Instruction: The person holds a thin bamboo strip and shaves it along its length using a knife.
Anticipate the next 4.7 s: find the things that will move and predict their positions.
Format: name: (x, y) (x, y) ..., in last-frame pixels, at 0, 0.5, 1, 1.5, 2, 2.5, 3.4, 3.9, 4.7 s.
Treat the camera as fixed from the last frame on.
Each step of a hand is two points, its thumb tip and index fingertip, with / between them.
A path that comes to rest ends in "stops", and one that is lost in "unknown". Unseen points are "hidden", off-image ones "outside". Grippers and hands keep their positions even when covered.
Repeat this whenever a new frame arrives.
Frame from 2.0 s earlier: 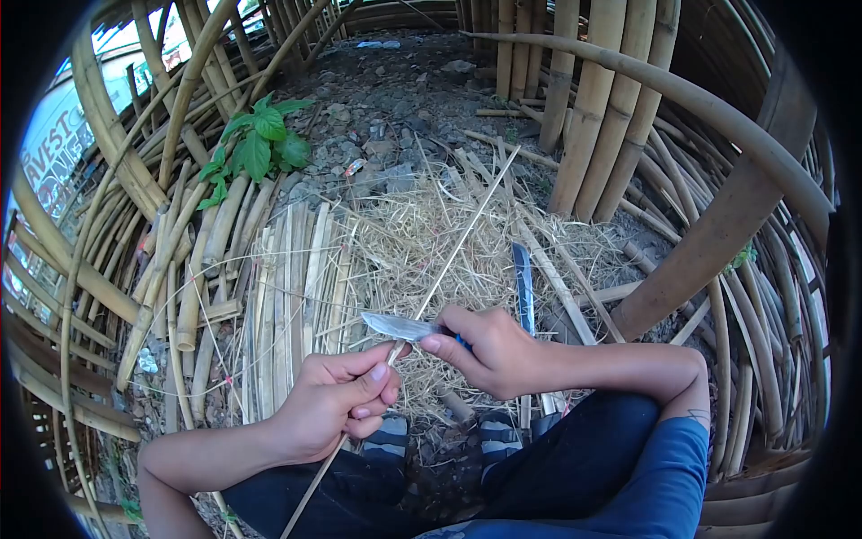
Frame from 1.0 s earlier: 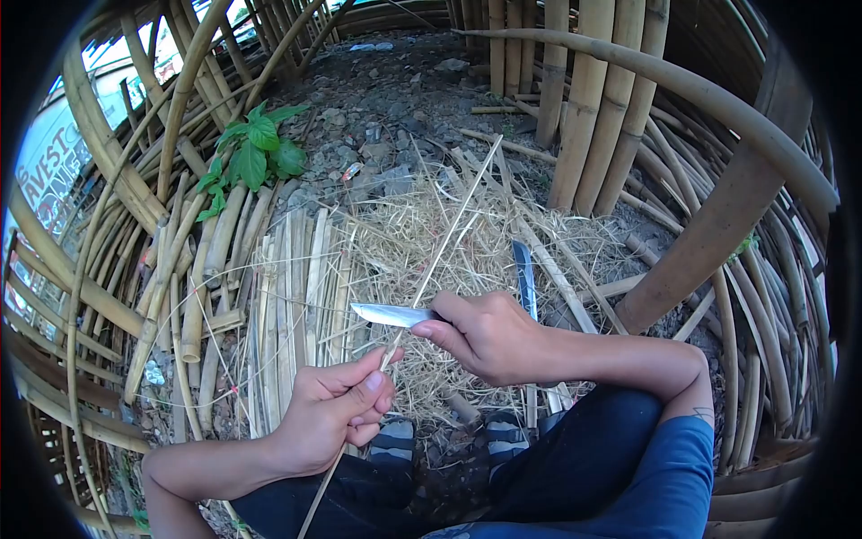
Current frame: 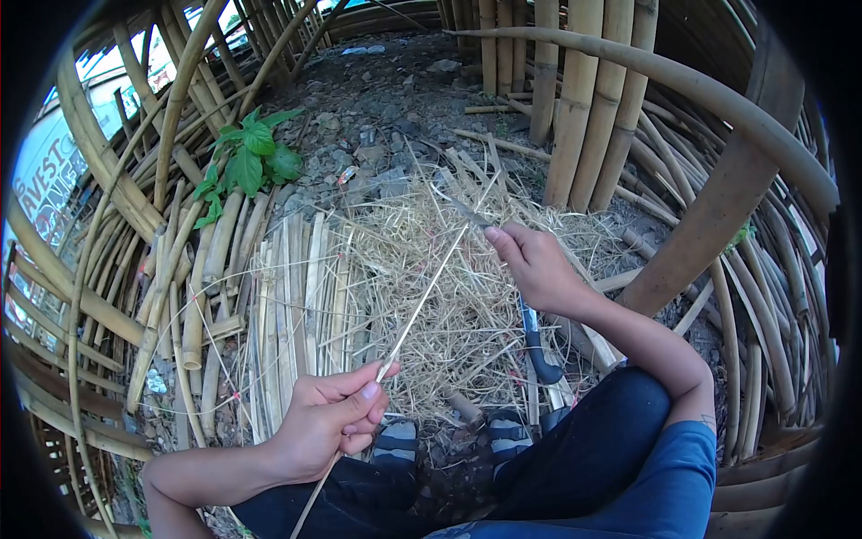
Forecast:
thin bamboo strip: (403, 337) (402, 362) (381, 353) (417, 382) (454, 387) (419, 353) (403, 306) (404, 295) (404, 303)
small knife with blue handle: (482, 222) (509, 222) (556, 213) (503, 283) (565, 186) (543, 206) (400, 331) (399, 320) (440, 246)
left hand: (376, 386)/(393, 367) (379, 399)/(397, 383) (343, 414)/(367, 396) (382, 413)/(409, 401) (401, 471)/(419, 453) (390, 408)/(409, 404) (392, 345)/(408, 356) (392, 337)/(408, 350) (391, 348)/(409, 333)
right hand: (492, 233)/(502, 254) (515, 224)/(531, 253) (562, 212)/(562, 244) (503, 287)/(487, 252) (573, 202)/(573, 198) (542, 210)/(551, 204) (408, 339)/(435, 328) (409, 326)/(433, 315) (443, 267)/(461, 268)

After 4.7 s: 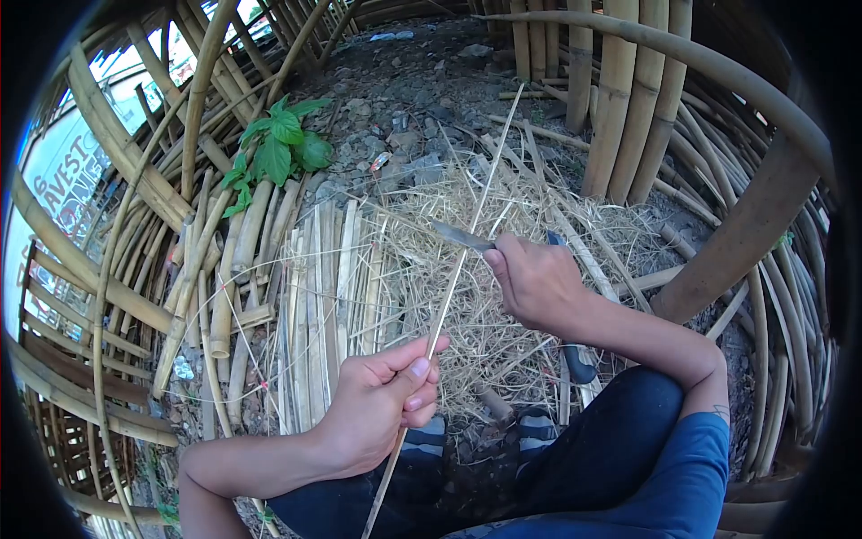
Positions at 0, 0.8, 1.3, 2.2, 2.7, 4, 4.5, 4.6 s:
thin bamboo strip: (443, 310) (441, 319) (440, 316) (442, 341) (454, 330) (457, 332) (462, 348) (453, 349)
small knife with blue handle: (482, 245) (450, 318) (482, 272) (533, 242) (497, 289) (541, 239) (551, 234) (547, 227)
left hand: (428, 360)/(446, 341) (427, 364)/(449, 350) (424, 370)/(440, 348) (414, 393)/(433, 376) (423, 390)/(441, 372) (419, 395)/(438, 379) stops
right hand: (484, 269)/(504, 269) (458, 327)/(474, 319) (492, 277)/(505, 280) (540, 251)/(549, 262) (501, 300)/(514, 295) (551, 244)/(554, 252) (557, 245)/(569, 251) (552, 242)/(564, 247)

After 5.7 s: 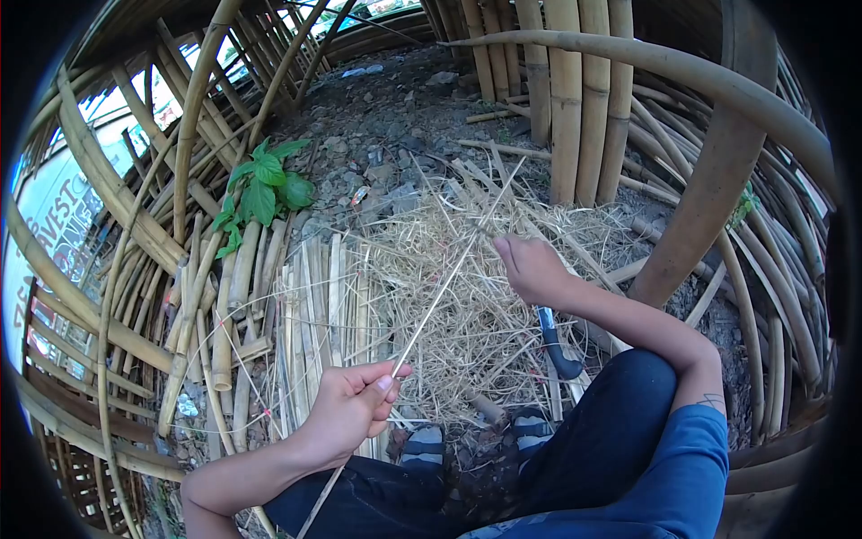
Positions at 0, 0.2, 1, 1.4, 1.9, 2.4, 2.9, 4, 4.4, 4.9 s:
thin bamboo strip: (411, 342) (409, 347) (448, 297) (291, 228) (246, 194) (364, 288) (400, 319) (481, 190) (490, 201) (479, 197)
small knife with blue handle: (493, 236) (509, 224) (515, 178) (454, 265) (446, 270) (523, 274) (520, 308) (433, 290) (424, 300) (426, 293)
left hand: (392, 382)/(408, 374) (391, 379)/(409, 373) (419, 348)/(447, 342) (284, 230)/(308, 210) (264, 190)/(270, 180) (370, 309)/(340, 249) (415, 347)/(394, 278) (415, 292)/(426, 276) (416, 312)/(428, 283) (394, 309)/(411, 302)
right hand: (501, 239)/(512, 252) (513, 226)/(522, 247) (495, 169)/(483, 191) (426, 299)/(419, 283) (454, 282)/(464, 275) (534, 274)/(530, 274) (525, 312)/(528, 305) (434, 289)/(437, 311) (427, 297)/(439, 321) (429, 290)/(436, 310)

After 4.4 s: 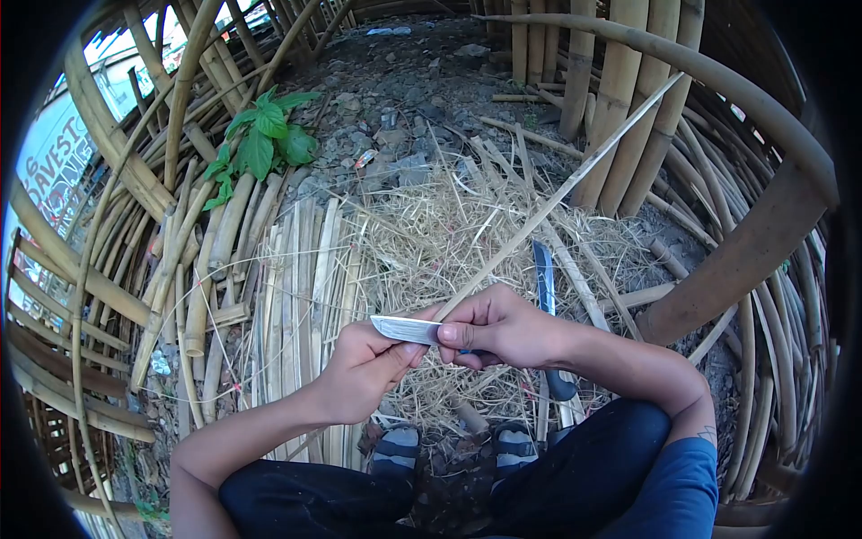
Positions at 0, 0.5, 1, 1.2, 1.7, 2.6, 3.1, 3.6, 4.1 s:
thin bamboo strip: (539, 217) (526, 209) (489, 224) (492, 235) (487, 236) (520, 269) (523, 245) (530, 256) (528, 258)
small knife with blue handle: (431, 333) (435, 321) (517, 230) (518, 245) (616, 190) (550, 255) (435, 337) (440, 340) (448, 334)
left hand: (419, 347)/(438, 307) (390, 341)/(414, 330) (360, 353)/(384, 327) (347, 358)/(371, 335) (323, 374)/(345, 357) (393, 367)/(407, 359) (420, 352)/(428, 350) stops
right hand: (436, 331)/(446, 362) (439, 320)/(443, 343) (524, 223)/(518, 259) (526, 240)/(523, 271) (615, 197)/(606, 222) (528, 240)/(521, 255) (437, 340)/(450, 369) (441, 344)/(460, 358) (453, 340)/(467, 350)

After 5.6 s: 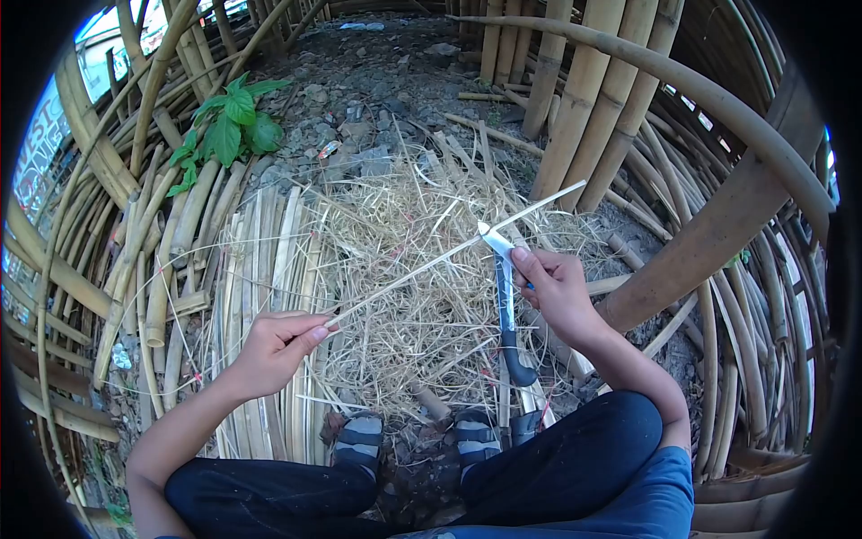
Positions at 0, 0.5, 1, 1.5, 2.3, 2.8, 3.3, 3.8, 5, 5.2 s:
thin bamboo strip: (448, 253) (441, 260) (473, 247) (438, 255) (460, 229) (449, 197) (443, 196) (419, 194) (434, 217) (433, 232)
small knife with blue handle: (512, 253) (526, 248) (537, 238) (568, 239) (502, 261) (367, 315) (369, 302) (432, 246) (440, 251) (375, 330)
left hand: (322, 330)/(333, 325) (308, 335)/(318, 337) (329, 337)/(340, 331) (286, 327)/(293, 321) (328, 308)/(340, 310) (337, 317)/(364, 298) (331, 314)/(343, 317) (320, 315)/(339, 292) (333, 322)/(355, 314) (349, 329)/(361, 347)
right hand: (517, 250)/(518, 287) (531, 245)/(529, 285) (536, 250)/(551, 255) (567, 246)/(580, 256) (504, 265)/(498, 285) (366, 316)/(365, 347) (373, 300)/(369, 329) (433, 241)/(428, 274) (442, 243)/(437, 275) (381, 327)/(391, 355)

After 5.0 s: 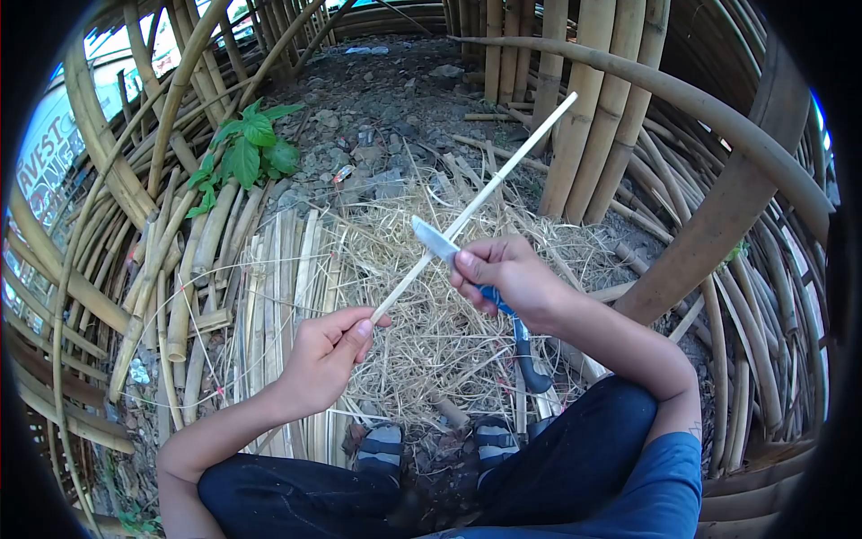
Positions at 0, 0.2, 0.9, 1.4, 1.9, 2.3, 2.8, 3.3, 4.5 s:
thin bamboo strip: (451, 230) (451, 242) (437, 260) (456, 264) (441, 262) (455, 270) (459, 268) (442, 265) (454, 276)
small knife with blue handle: (458, 259) (404, 328) (475, 247) (405, 341) (449, 277) (420, 328) (423, 324) (476, 257) (475, 271)
left hand: (366, 323)/(384, 317) (381, 329)/(391, 345) (368, 331)/(374, 364) (394, 346)/(396, 365) (378, 338)/(381, 372) (392, 335)/(392, 371) (389, 337)/(389, 372) (378, 339)/(379, 376) (385, 353)/(384, 384)
right hand: (459, 252)/(455, 280) (410, 324)/(418, 350) (474, 242)/(470, 272) (408, 339)/(416, 365) (445, 279)/(447, 307) (420, 325)/(426, 351) (426, 321)/(432, 342) (475, 257)/(471, 283) (478, 265)/(477, 293)

